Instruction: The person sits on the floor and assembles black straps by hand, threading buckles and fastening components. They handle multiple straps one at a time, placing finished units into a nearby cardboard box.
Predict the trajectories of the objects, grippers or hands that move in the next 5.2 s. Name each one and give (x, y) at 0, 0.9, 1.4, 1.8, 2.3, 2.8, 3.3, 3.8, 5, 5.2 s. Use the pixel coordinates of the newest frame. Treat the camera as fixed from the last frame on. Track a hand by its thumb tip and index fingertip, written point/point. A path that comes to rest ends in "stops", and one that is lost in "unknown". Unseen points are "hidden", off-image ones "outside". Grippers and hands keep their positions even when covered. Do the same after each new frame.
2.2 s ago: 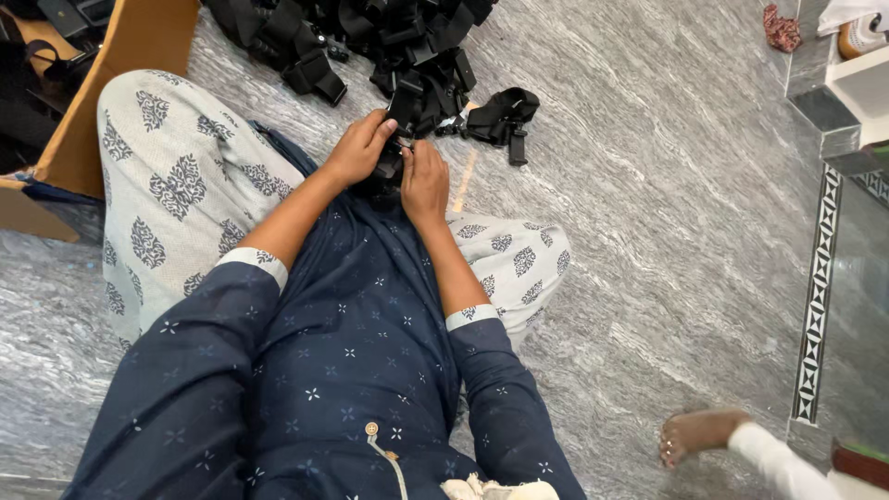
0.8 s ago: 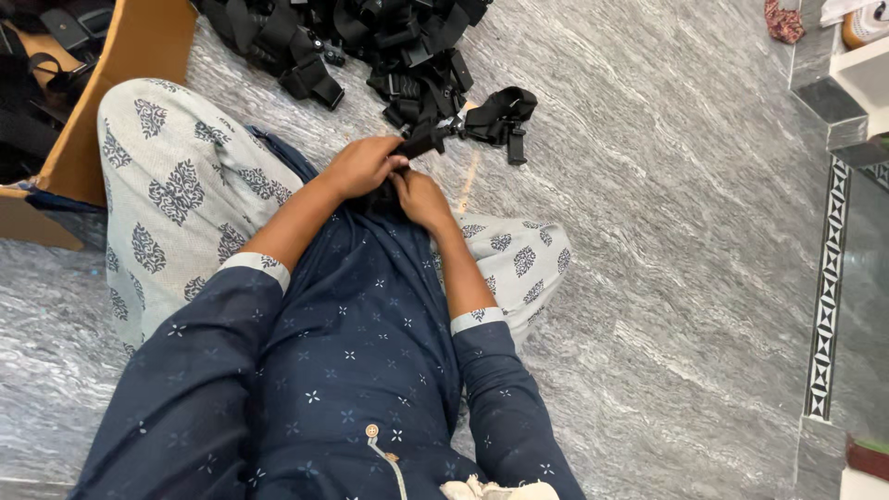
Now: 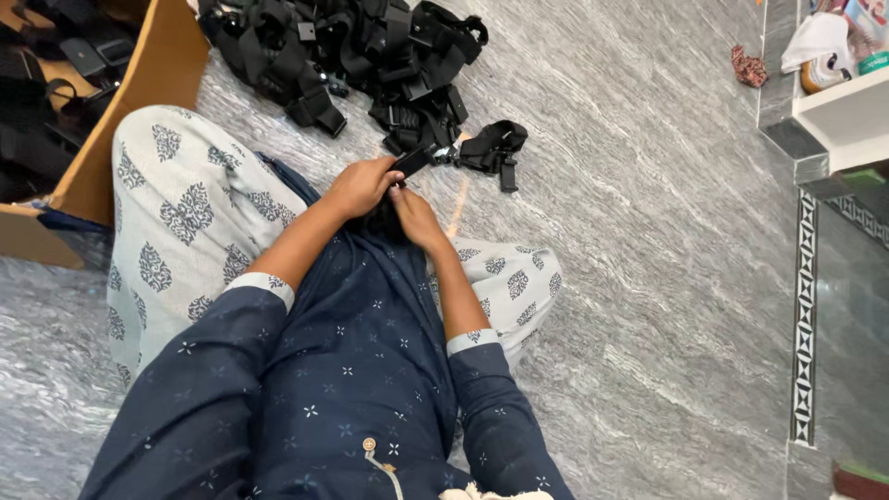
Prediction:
left hand: (399, 173)/(391, 169) (398, 166)/(392, 148) (397, 163)/(389, 144) (399, 174)/(401, 153) (400, 169)/(397, 149) (395, 161)/(391, 147) (393, 158)/(390, 137) stops
right hand: (393, 191)/(392, 196) (391, 187)/(396, 179) (398, 185)/(397, 180) (393, 193)/(389, 207) (391, 189)/(397, 190) (394, 181)/(393, 192) (408, 172)/(396, 192) (410, 174)/(400, 195) (417, 168)/(401, 193) (409, 174)/(398, 192)

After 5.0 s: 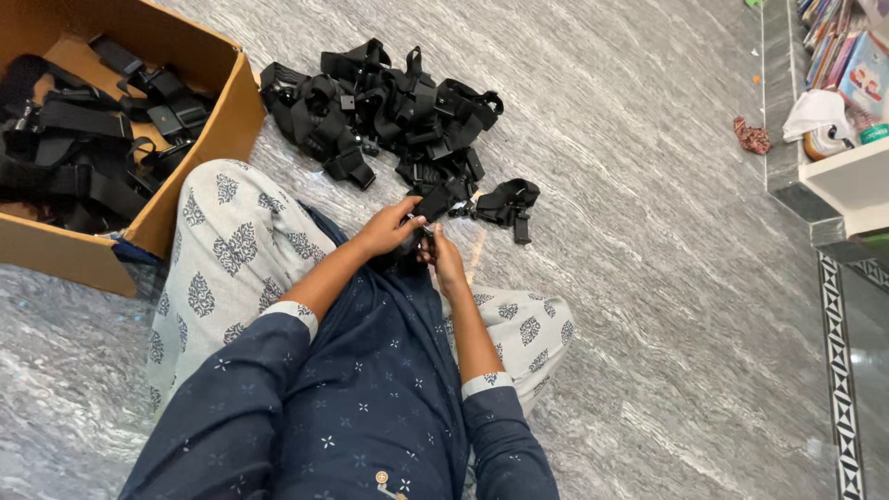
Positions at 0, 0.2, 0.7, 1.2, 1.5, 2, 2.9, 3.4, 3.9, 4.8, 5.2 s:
left hand: (423, 221)/(419, 197) (423, 223)/(421, 200) (422, 224)/(422, 206) (418, 221)/(411, 212) (416, 218)/(411, 215) (416, 217)/(413, 204) (416, 213)/(413, 196) stops
right hand: (439, 226)/(425, 248) (432, 231)/(422, 247) (427, 233)/(418, 247) (423, 237)/(425, 241) (420, 238)/(425, 230) (421, 235)/(427, 234) (424, 236)/(429, 230) (428, 237)/(437, 227) (429, 232)/(429, 228) (422, 239)/(432, 225) (423, 238)/(430, 228)

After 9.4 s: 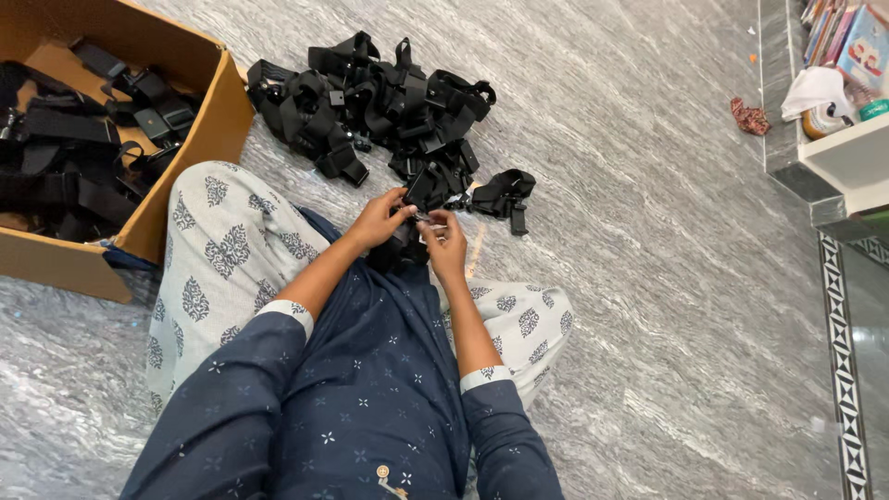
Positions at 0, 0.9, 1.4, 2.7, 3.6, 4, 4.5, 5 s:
black strap with clip mount: (406, 232) (413, 228) (406, 227) (408, 225) (380, 179) (278, 93) outside (35, 107)
left hand: (415, 212)/(410, 192) (419, 220)/(417, 191) (415, 210)/(412, 188) (416, 213)/(411, 185) (378, 147)/(369, 123) (258, 27)/outside outside (24, 96)/(4, 83)
right hand: (424, 223)/(428, 219) (436, 214)/(424, 234) (417, 218)/(423, 218) (423, 217)/(424, 221) (428, 220)/(430, 220) (427, 224)/(427, 227) (422, 232)/(424, 235) (416, 235)/(418, 238)

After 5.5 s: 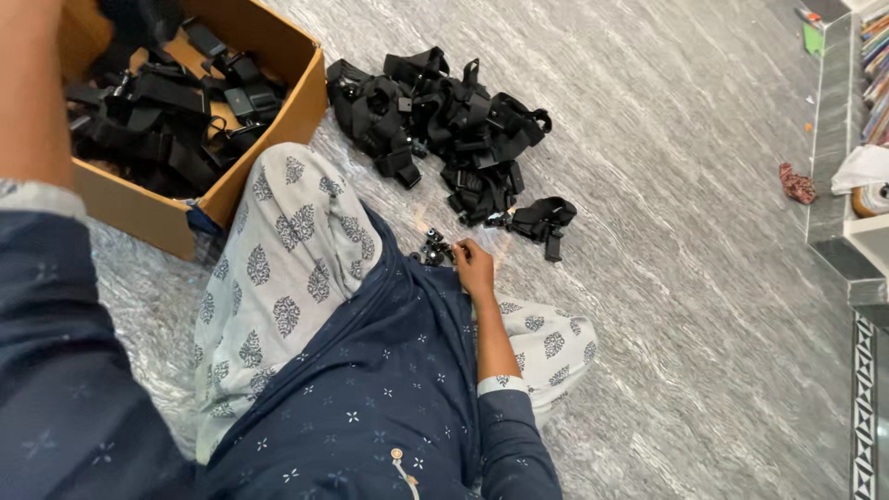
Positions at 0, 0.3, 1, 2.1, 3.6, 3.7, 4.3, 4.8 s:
black strap with clip mount: (136, 25) (190, 66) (254, 91) stops
black strap with clip mount: (392, 154) (392, 154) (392, 154) (413, 172) (476, 242) (474, 243) (476, 237) (455, 233)
left hand: (82, 29)/outside (149, 33)/(94, 0) (377, 124)/(383, 118) (420, 175)/(421, 163) (457, 244)/(464, 221) (460, 250)/(469, 226) (463, 243)/(468, 211) (448, 237)/(462, 214)
right hand: (454, 247)/(455, 249) (451, 252)/(453, 252) (452, 251)/(454, 251) (447, 251)/(450, 253) (493, 244)/(505, 237) (493, 244)/(505, 234) (490, 237)/(526, 220) (470, 236)/(488, 219)

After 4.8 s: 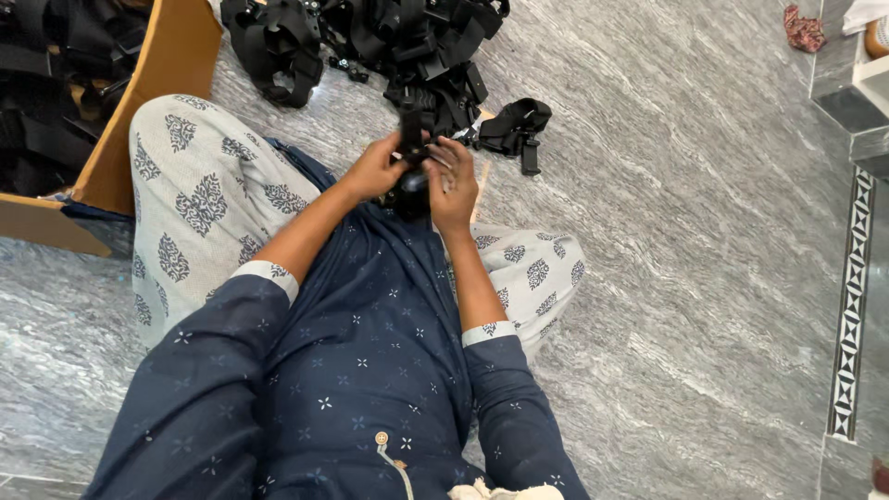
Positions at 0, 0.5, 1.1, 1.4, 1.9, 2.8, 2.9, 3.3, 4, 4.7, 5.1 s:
left hand: (407, 166)/(419, 135) (413, 171)/(420, 143) (417, 164)/(420, 127) (416, 163)/(418, 129) (417, 165)/(418, 131) (417, 163)/(417, 143) (417, 163)/(417, 143) (420, 168)/(422, 135) (416, 145)/(417, 126) (414, 140)/(405, 123) (414, 143)/(405, 124)
right hand: (429, 163)/(447, 141) (433, 159)/(433, 149) (434, 155)/(436, 148) (433, 157)/(432, 150) (429, 159)/(433, 162) (433, 156)/(435, 157) (433, 157)/(436, 158) (437, 154)/(439, 160) (422, 152)/(426, 161) (424, 153)/(423, 147) (424, 154)/(427, 157)

